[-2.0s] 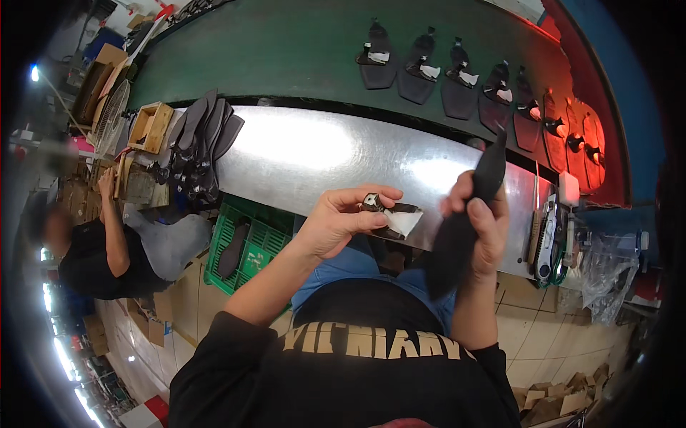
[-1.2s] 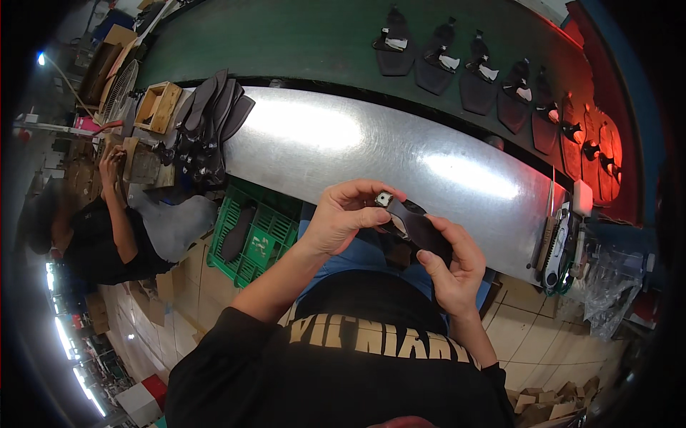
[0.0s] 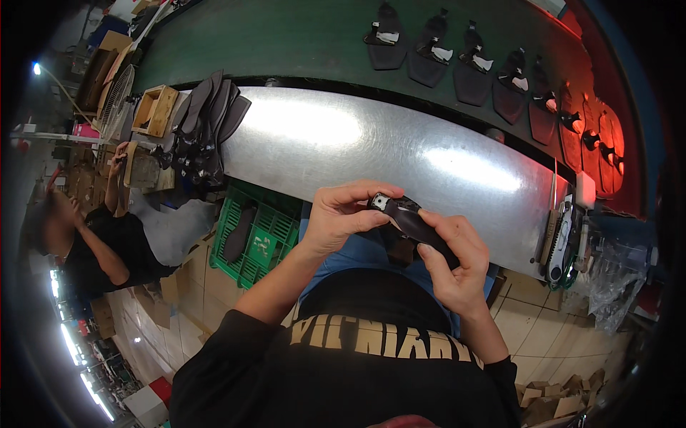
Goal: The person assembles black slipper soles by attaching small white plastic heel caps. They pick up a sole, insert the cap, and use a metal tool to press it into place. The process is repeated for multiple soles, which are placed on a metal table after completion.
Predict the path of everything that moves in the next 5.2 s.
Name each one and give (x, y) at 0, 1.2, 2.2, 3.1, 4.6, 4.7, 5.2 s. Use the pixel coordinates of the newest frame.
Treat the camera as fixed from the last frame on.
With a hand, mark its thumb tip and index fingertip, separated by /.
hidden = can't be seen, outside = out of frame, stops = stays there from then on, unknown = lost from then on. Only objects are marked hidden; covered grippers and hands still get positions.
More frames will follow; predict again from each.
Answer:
black shoe sole: (429, 235) (420, 246) (417, 242) (411, 288) (426, 285) (448, 272) (423, 147)
black heel with white patch: (386, 212) (394, 235) (391, 220) (379, 273) (388, 277) (383, 257) (364, 186)
thin metal tool with wooden handle: (551, 216) (551, 216) (551, 216) (551, 216) (551, 216) (551, 216) (535, 191)
left hand: (379, 221)/(389, 194) (366, 235)/(395, 221) (382, 225)/(395, 208) (372, 262)/(394, 249) (402, 260)/(406, 259) (396, 236)/(403, 237) (363, 161)/(379, 158)
right hand: (426, 247)/(427, 214) (414, 254)/(414, 223) (405, 255)/(405, 238) (409, 289)/(419, 274) (434, 268)/(435, 264) (497, 231)/(499, 222) (529, 211)/(531, 191)

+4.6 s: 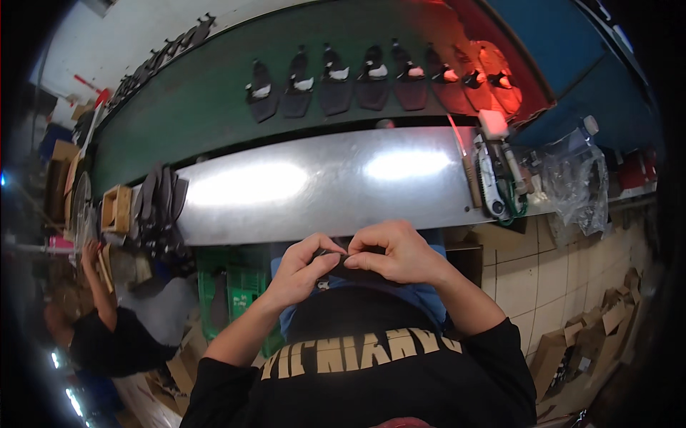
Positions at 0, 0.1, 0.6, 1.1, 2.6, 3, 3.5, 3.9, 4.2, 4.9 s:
black shoe sole: (364, 267) (379, 250) (324, 162) (341, 165) (253, 160) (271, 149) (256, 139) (125, 184) hidden hidden
black heel with white patch: (327, 273) (316, 258) (290, 212) (305, 226) (301, 220) (310, 219) (274, 199) (127, 224) hidden hidden
black shoe sole: (262, 94) (262, 94) (262, 94) (262, 94) (262, 94) (262, 94) (262, 94) (262, 94) (262, 94) (247, 89)
thin metal tool with wooden handle: (466, 164) (466, 164) (433, 148) (325, 220) (325, 216) (319, 223) (339, 219) (396, 158) (453, 152) (447, 150)
left hand: (334, 255)/(339, 254) (319, 237)/(327, 236) (281, 192)/(296, 186) (294, 197)/(307, 200) (265, 181)/(291, 190) (264, 180)/(303, 194) (233, 165)/(267, 170) (124, 199)/(125, 194) (163, 155)/(155, 149) (254, 93)/(245, 92)
right hand: (360, 249)/(363, 246) (403, 195)/(402, 188) (439, 168)/(433, 151) (337, 227)/(327, 203) (339, 222)/(336, 220) (330, 229)/(333, 229) (344, 225)/(345, 229) (406, 167)/(404, 176) (457, 163)/(452, 142) (458, 166)/(457, 139)

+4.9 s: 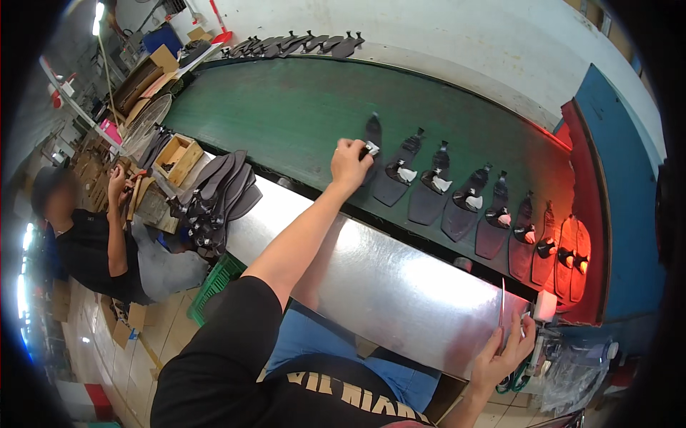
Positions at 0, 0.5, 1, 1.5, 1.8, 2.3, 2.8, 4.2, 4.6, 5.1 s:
black shoe sole: (370, 150) (406, 336) (409, 342) (398, 344) (397, 344) (395, 347) (400, 358) (400, 351) (405, 348) (403, 353)
black heel with white patch: (368, 150) (392, 329) (374, 329) (371, 327) (371, 328) (370, 329) (374, 340) (376, 332) (376, 329) (368, 336)
left hand: (372, 154)/(364, 146) (375, 330)/(382, 320) (365, 324)/(377, 307) (366, 326)/(380, 307) (365, 327)/(380, 307) (366, 332)/(380, 312) (354, 339)/(375, 327) (363, 331)/(387, 316) (361, 327)/(385, 312) (364, 319)/(382, 321)
right hand: (501, 336)/(515, 315) (439, 340)/(435, 303) (397, 362)/(414, 351) (391, 359)/(406, 334) (390, 357)/(403, 333) (391, 357)/(401, 334) (388, 360)/(394, 338) (378, 358)/(382, 345) (376, 353)/(382, 345) (388, 347)/(397, 336)

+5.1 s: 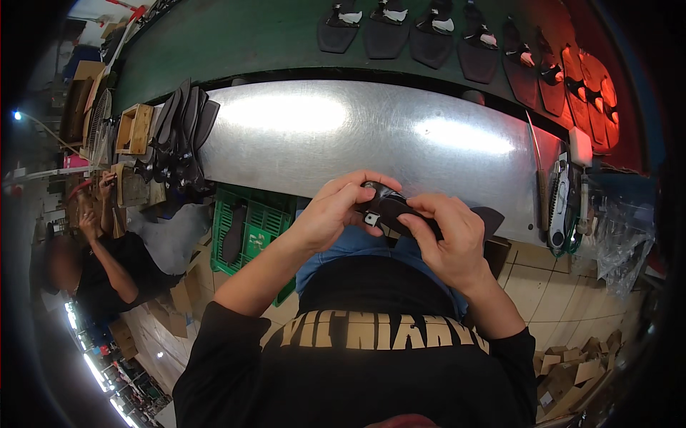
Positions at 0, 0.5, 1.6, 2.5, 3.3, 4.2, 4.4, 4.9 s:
black shoe sole: (431, 219) (431, 224) (416, 122) (429, 158) (428, 184) (349, 113) (350, 113) (361, 107)
black heel with white patch: (376, 205) (377, 220) (353, 180) (357, 185) (341, 192) (360, 195) (359, 196) (371, 178)
thin metal tool with wooden handle: (540, 174) (540, 174) (396, 203) (385, 214) (383, 221) (393, 193) (382, 201) (342, 263)
left hand: (368, 189)/(393, 186) (385, 205)/(392, 206) (346, 149)/(361, 150) (328, 133)/(371, 165) (290, 134)/(357, 183) (322, 133)/(364, 154) (324, 133)/(363, 158) (329, 119)/(377, 140)
right hand: (409, 216)/(415, 198) (406, 218)/(412, 207) (413, 212)/(407, 190) (388, 218)/(380, 190) (393, 235)/(386, 227) (400, 204)/(401, 201) (391, 209)/(392, 209) (374, 249)/(369, 248)

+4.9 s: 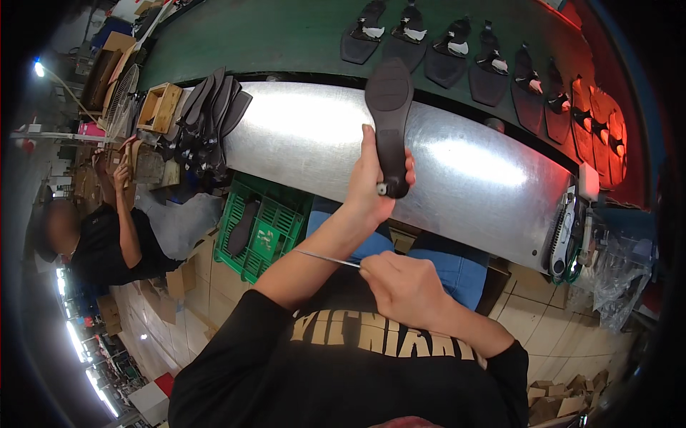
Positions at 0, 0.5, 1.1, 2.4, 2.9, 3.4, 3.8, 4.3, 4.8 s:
black shoe sole: (389, 120) (382, 118) (358, 101) (193, 102) (193, 102) hidden hidden hidden hidden
black heel with white patch: (391, 188) (424, 177) (419, 180) hidden hidden hidden hidden hidden hidden
black shoe sole: (363, 32) (363, 32) (363, 32) (363, 32) (363, 32) (405, 67) (485, 216) (434, 219) (429, 223)
black heel with white patch: (368, 30) (368, 30) (368, 30) (368, 30) (347, 29) (382, 45) (406, 196) (395, 204) (396, 203)
thin metal tool with wooden handle: (356, 265) (437, 201) (427, 196) (551, 195) (550, 195) (553, 206) stops
left hand: (359, 127)/(401, 153) (403, 155)/(421, 145) (412, 189)/(397, 132) (295, 43)/(288, 33) (350, 39)/(340, 34) (374, 66)/(374, 48) (391, 205)/(400, 181) (383, 203)/(391, 175) (392, 208)/(402, 181)
right hand: (388, 255)/(384, 254) (439, 200)/(432, 169) (431, 196)/(417, 176) (553, 199)/(559, 177) (548, 203)/(562, 179) (494, 199)/(498, 172) (466, 220)/(492, 197) (428, 241)/(442, 198) (428, 242)/(436, 210)

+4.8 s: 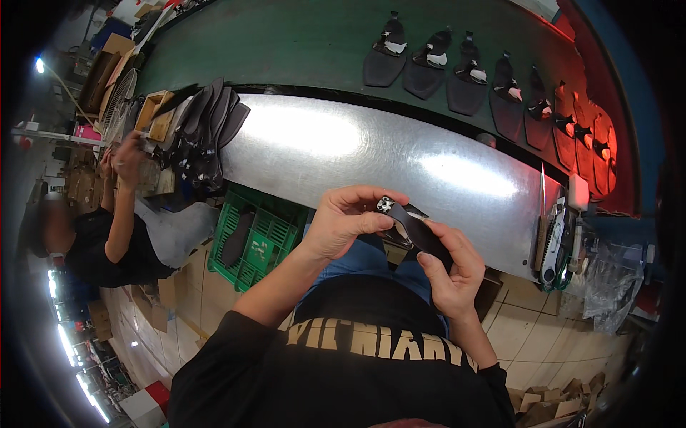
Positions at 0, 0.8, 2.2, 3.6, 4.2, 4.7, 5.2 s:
black shoe sole: (422, 236) (425, 256) (425, 254) (422, 254) (424, 184) (431, 174) (450, 173)
black heel with white patch: (391, 217) (397, 236) (401, 234) (389, 250) (339, 197) (367, 216) (385, 224)
thin metal tool with wooden handle: (541, 218) (541, 218) (541, 218) (541, 218) (541, 218) (448, 229) (414, 230)
left hand: (388, 222)/(397, 196) (381, 245)/(399, 221) (387, 238)/(408, 220) (398, 237)/(408, 236) (348, 174)/(356, 172) (372, 188)/(385, 190) (385, 187)/(391, 196)
right hand: (421, 255)/(430, 224) (424, 263)/(425, 232) (412, 267)/(410, 248) (416, 253)/(423, 241) (532, 201)/(543, 184) (460, 240)/(460, 210) (417, 240)/(419, 207)

